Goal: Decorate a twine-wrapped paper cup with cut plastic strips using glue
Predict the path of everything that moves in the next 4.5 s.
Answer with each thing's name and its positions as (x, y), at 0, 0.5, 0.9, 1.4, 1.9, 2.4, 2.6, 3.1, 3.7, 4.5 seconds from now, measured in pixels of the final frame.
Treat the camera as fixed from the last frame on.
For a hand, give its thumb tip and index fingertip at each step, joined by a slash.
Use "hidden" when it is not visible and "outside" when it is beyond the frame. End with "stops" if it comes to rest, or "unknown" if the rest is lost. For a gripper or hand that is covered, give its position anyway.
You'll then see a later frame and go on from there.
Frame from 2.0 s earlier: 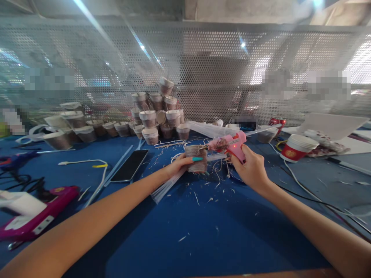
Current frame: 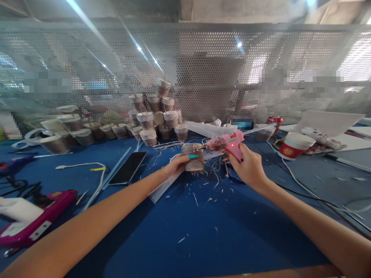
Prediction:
pink hot glue gun: (228, 143) (229, 143) (227, 145) (229, 143) (230, 143) (231, 142) (240, 139) (249, 149) (251, 151) (251, 151)
translucent cut plastic strip: (170, 180) (170, 180) (170, 180) (170, 180) (170, 180) (170, 180) (170, 180) (170, 180) (173, 183) (261, 184)
left hand: (191, 158)/(200, 152) (194, 159)/(202, 154) (192, 159)/(201, 152) (193, 159)/(201, 153) (194, 161)/(200, 153) (193, 160)/(200, 153) (193, 160)/(199, 153) (193, 163)/(199, 153) (195, 167)/(208, 155) (194, 169)/(196, 147)
right hand: (231, 154)/(235, 156) (231, 154)/(238, 157) (229, 156)/(237, 159) (229, 154)/(239, 158) (226, 154)/(240, 158) (229, 153)/(238, 156) (235, 148)/(243, 150) (244, 146)/(249, 144) (216, 156)/(210, 156) (237, 145)/(246, 144)

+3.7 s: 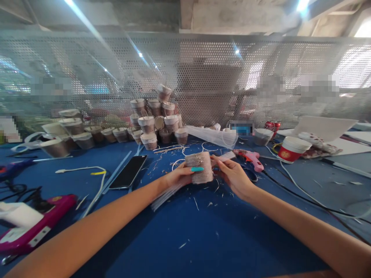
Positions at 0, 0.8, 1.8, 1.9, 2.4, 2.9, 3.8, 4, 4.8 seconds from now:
translucent cut plastic strip: (176, 187) (261, 188) (214, 168) (217, 168) (223, 166) (223, 173) (214, 176) (214, 161) (201, 170)
left hand: (196, 171)/(209, 159) (195, 174)/(197, 151) (208, 168)/(205, 169) (205, 166)/(205, 164) (207, 164)/(209, 156) (206, 173)/(210, 157) (198, 178)/(197, 178) (191, 157)/(189, 165) (194, 170)/(200, 165)
right hand: (217, 160)/(211, 160) (237, 150)/(245, 149) (210, 183)/(213, 174) (215, 179)/(217, 172) (221, 171)/(224, 168) (223, 176)/(229, 174) (218, 188)/(222, 186) (224, 176)/(226, 172) (232, 149)/(233, 149)

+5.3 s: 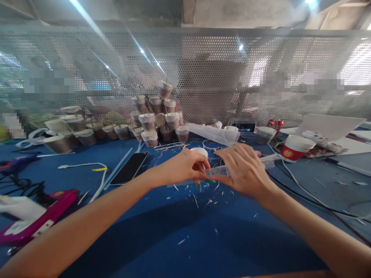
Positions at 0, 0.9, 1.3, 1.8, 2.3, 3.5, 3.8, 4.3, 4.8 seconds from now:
translucent cut plastic strip: (223, 171) (236, 174) (236, 173) (228, 171) (223, 169) stops
left hand: (207, 178)/(209, 173) (205, 173)/(205, 176) (206, 173)/(207, 178) (202, 167)/(199, 161) (198, 165)/(203, 156) (202, 178)/(202, 164) (201, 174)/(201, 164) (202, 174)/(201, 165) (202, 166)/(203, 166)
right hand: (212, 175)/(218, 157) (214, 181)/(219, 173) (215, 180)/(222, 178) (218, 174)/(226, 180) (218, 176)/(228, 186) (211, 170)/(224, 178) stops

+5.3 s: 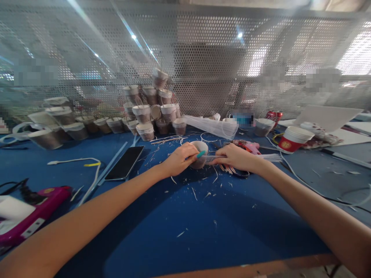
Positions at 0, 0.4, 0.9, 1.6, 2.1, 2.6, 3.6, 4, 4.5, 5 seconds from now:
twine-wrapped paper cup: (199, 154) (199, 155) (197, 155) (192, 157) (191, 155) (193, 155) (198, 155) stops
translucent cut plastic strip: (223, 158) (223, 157) (224, 157) (210, 163) (212, 163) (224, 163) (233, 158) (223, 158) (223, 152) (222, 149)
thin wooden stick: (165, 139) (165, 139) (165, 139) (156, 141) (156, 123) (183, 97) (214, 144) (218, 151) (219, 149) (218, 147)
left hand: (199, 157)/(200, 160) (199, 156)/(200, 159) (198, 156)/(196, 162) (193, 158)/(192, 163) (193, 157)/(188, 165) (195, 155)/(192, 163) stops
right hand: (210, 161)/(223, 167) (210, 159)/(221, 164) (215, 135)/(217, 135) (166, 144)/(161, 139) (156, 124)/(157, 124) (187, 94)/(183, 94) (208, 151)/(213, 154) (212, 158)/(216, 159) (212, 151)/(217, 155) (211, 151)/(215, 152)

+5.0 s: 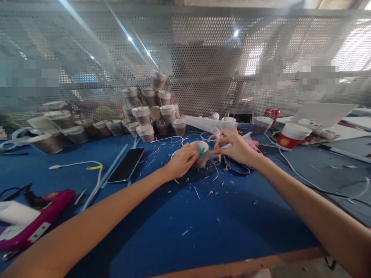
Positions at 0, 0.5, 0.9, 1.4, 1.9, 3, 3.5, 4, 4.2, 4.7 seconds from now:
translucent cut plastic strip: (223, 148) (244, 150) (242, 149) (242, 150) (243, 154) (241, 157) (240, 154) (242, 156) stops
thin wooden stick: (219, 146) (212, 143) (206, 144) (206, 144) (205, 143) (200, 140) stops
left hand: (200, 155)/(196, 162) (200, 154)/(196, 163) (201, 154)/(201, 161) (200, 176)/(201, 144) (201, 174)/(204, 144) (200, 167)/(200, 146) (203, 171)/(202, 149) (202, 170)/(202, 147) (196, 168)/(203, 145) (197, 166)/(203, 147)
right hand: (212, 150)/(216, 151) (204, 150)/(209, 151) (199, 147)/(205, 151) (198, 147)/(203, 150) (197, 146)/(206, 151) stops

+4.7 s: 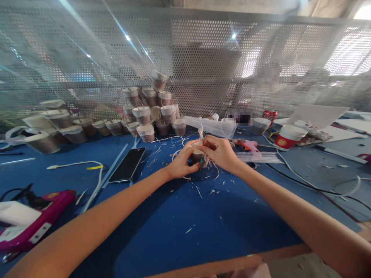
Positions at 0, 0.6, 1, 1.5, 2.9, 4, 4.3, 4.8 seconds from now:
translucent cut plastic strip: (244, 158) (245, 152) (245, 152) (245, 154) (227, 155) (211, 152) (211, 154) (208, 155)
thin wooden stick: (202, 141) (208, 141) (208, 142) (206, 144) (226, 128) (172, 142) stops
left hand: (199, 165)/(205, 147) (200, 164)/(206, 147) (200, 168)/(206, 146) (200, 167)/(207, 149) (205, 174)/(203, 141) (201, 166)/(201, 146) (200, 166)/(206, 152) (206, 171)/(212, 155)
right hand: (198, 146)/(208, 152) (202, 142)/(211, 148) (202, 144)/(210, 150) (201, 147)/(206, 151) (222, 126)/(223, 134) (218, 160)/(226, 162) (219, 161)/(225, 164) (212, 162)/(219, 165)

